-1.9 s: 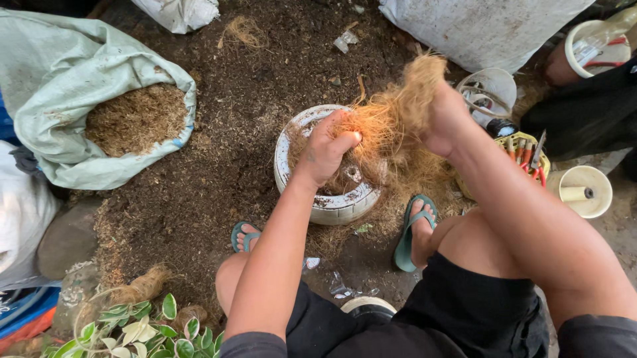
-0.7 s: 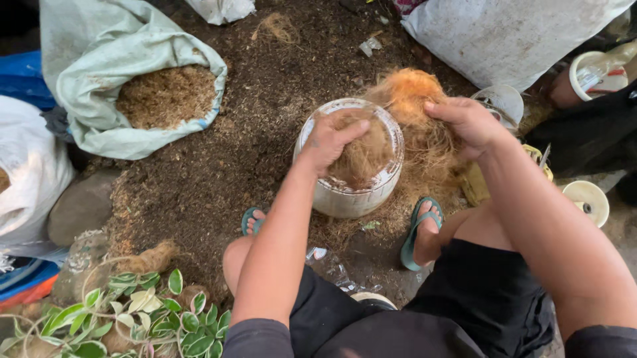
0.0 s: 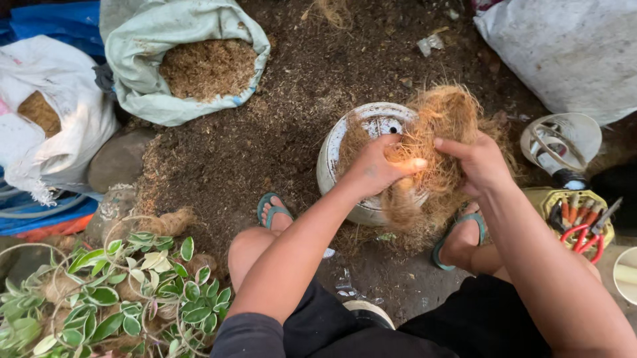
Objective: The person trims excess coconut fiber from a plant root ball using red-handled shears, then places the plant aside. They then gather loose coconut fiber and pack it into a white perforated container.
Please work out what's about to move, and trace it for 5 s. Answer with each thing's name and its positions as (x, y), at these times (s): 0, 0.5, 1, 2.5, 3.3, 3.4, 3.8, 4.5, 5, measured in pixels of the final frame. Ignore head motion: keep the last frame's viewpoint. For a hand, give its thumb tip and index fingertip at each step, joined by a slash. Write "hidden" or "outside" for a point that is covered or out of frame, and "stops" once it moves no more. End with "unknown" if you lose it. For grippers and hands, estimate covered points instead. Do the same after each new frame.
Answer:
tangled coconut fiber clump: (434, 144) (422, 159) (426, 159) (468, 100) (411, 128) (427, 132) (420, 128) (416, 130) (406, 128)
left hand: (426, 166)/(402, 139) (411, 155)/(403, 138) (416, 166)/(406, 143) (353, 120)/(335, 101) (388, 129)/(381, 121) (401, 144)/(394, 133) (406, 139)/(409, 132) (404, 144)/(400, 117) (386, 130)/(382, 120)
right hand: (437, 143)/(436, 127) (440, 140)/(431, 142) (451, 133)/(446, 129) (460, 119)/(465, 97) (418, 153)/(407, 132) (427, 140)/(417, 127) (423, 134)/(429, 127) (419, 144)/(418, 129) (440, 128)/(439, 127)

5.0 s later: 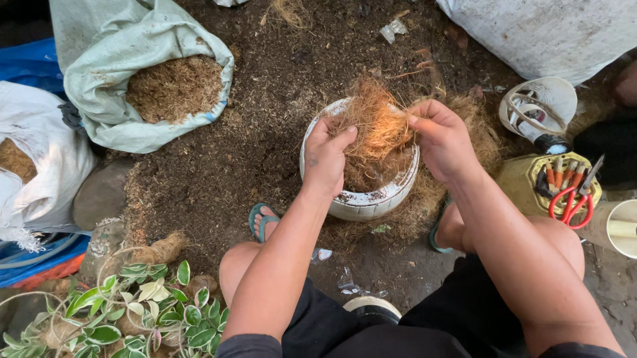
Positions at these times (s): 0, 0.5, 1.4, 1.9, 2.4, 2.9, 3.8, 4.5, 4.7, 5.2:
tangled coconut fiber clump: (374, 124) (385, 130) (382, 117) (396, 99) (377, 124) (373, 122) (459, 90) (484, 100) (501, 91) (462, 125)
flattened coconut fiber wad: hidden hidden hidden hidden hidden hidden (371, 143) (363, 135) (362, 134) (379, 137)
left hand: (355, 129)/(350, 120) (364, 126)/(361, 114) (391, 156)/(386, 141) (358, 141)/(336, 130) (364, 136)/(359, 122) (333, 106)/(352, 106) (340, 103)/(343, 111) (395, 171)/(387, 142) (374, 169)/(372, 144) (347, 151)/(357, 135)
right hand: (408, 120)/(408, 118) (389, 129)/(390, 126) (402, 120)/(398, 103) (411, 122)/(412, 93) (390, 133)/(386, 126) (406, 114)/(394, 112) (497, 80)/(480, 73) (521, 87)/(507, 79) (541, 81)/(523, 70) (449, 131)/(463, 138)

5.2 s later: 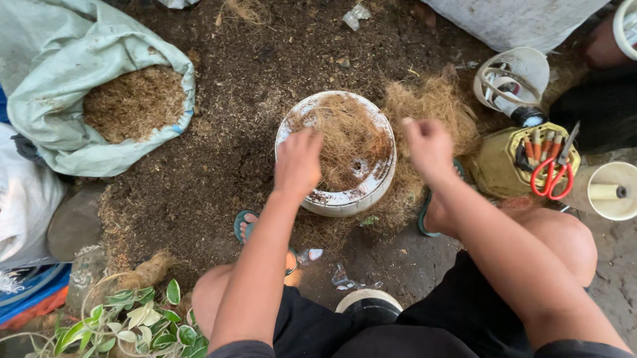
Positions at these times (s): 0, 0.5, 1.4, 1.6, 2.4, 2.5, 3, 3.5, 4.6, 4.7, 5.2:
flattened coconut fiber wad: (338, 137) (320, 145) (322, 148) (322, 144) (320, 138) (320, 139) (323, 144) (353, 127) (328, 135) (329, 130) (335, 122)
left hand: (311, 155)/(319, 137) (347, 155)/(336, 128) (352, 156)/(344, 127) (351, 158)/(341, 132) (302, 168)/(286, 170) (304, 164)/(296, 165) (304, 161)/(304, 153) (288, 153)/(264, 135) (299, 135)/(304, 136) (294, 136)/(301, 136) (297, 135)/(305, 129)
right hand: (408, 121)/(425, 124) (367, 148)/(371, 138) (330, 117)/(324, 110) (322, 109)/(317, 106) (341, 184)/(356, 172) (339, 188)/(357, 173) (348, 180)/(338, 192) (371, 130)/(366, 112) (369, 120)/(362, 118) (376, 120)/(369, 113) (382, 111)/(376, 105)

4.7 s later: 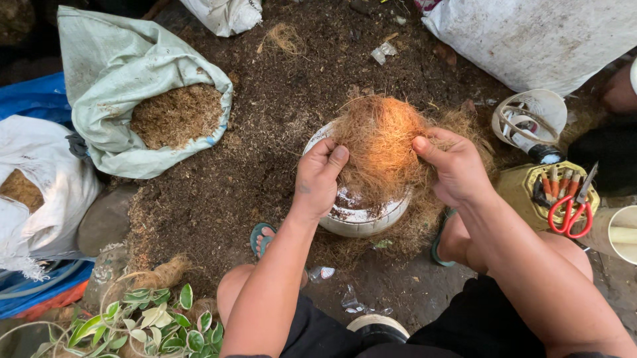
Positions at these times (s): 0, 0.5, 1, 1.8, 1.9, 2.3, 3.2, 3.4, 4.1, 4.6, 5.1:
flattened coconut fiber wad: (380, 144) (386, 138) (390, 147) (363, 156) (362, 156) (365, 167) (369, 171) (372, 169) (379, 180) (359, 160) (342, 150)
left hand: (343, 148)/(348, 150) (344, 147)/(351, 144) (359, 184)/(365, 158) (364, 169)/(363, 154) (366, 171)/(368, 158) (377, 179)/(373, 167) (370, 183)/(370, 166) (356, 173)/(357, 154) (347, 168)/(368, 161) (319, 159)/(342, 141) (295, 151)/(322, 131)
right hand: (420, 141)/(413, 135) (428, 133)/(421, 128) (433, 133)/(430, 129) (390, 162)/(383, 162) (387, 165)/(380, 164) (386, 158)/(384, 160) (386, 168)/(382, 169) (399, 155)/(389, 156) (391, 151)/(378, 150) (419, 171)/(411, 151) (457, 122)/(441, 111)

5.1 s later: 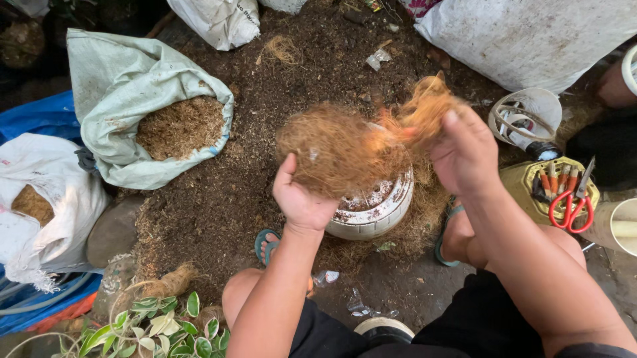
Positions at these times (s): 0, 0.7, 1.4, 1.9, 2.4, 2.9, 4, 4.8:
flattened coconut fiber wad: (336, 151) (336, 148) (352, 155) (338, 147) (371, 164) (251, 150) (362, 181) (371, 178)
left hand: (292, 154)/(317, 134) (350, 170)/(357, 160) (340, 167)/(375, 173) (335, 167)/(381, 154) (341, 168)/(340, 150) (228, 163)/(245, 142) (350, 216)/(350, 175) (334, 175)/(344, 167)
right hand: (445, 120)/(429, 110) (400, 149)/(395, 143) (359, 189)/(361, 176) (361, 168)/(370, 150) (397, 137)/(373, 132) (447, 88)/(442, 83) (386, 181)/(365, 158) (375, 168)/(368, 161)

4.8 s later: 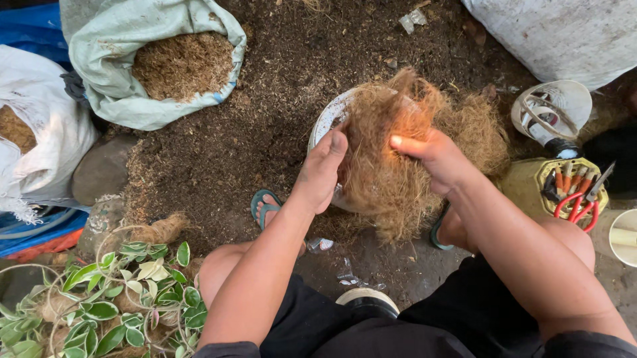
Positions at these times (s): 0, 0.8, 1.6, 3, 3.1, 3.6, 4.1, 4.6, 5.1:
flattened coconut fiber wad: (388, 151) (386, 169) (301, 129) (446, 86) (434, 91) (377, 144) (354, 120) (379, 132) (380, 115)
left hand: (350, 142)/(359, 135) (370, 172)/(376, 155) (301, 141)/(306, 123) (368, 199)/(365, 170) (388, 184)/(371, 148) (348, 112)/(363, 110) (325, 98)/(338, 88) (355, 118)/(374, 109) (372, 126)/(367, 97)
right hand: (395, 141)/(387, 132) (393, 143)/(381, 142) (396, 135)/(402, 130) (475, 112)/(477, 94) (462, 121)/(459, 102) (413, 146)/(405, 137) (490, 111)/(497, 71) (404, 151)/(399, 116) (428, 121)/(453, 74)

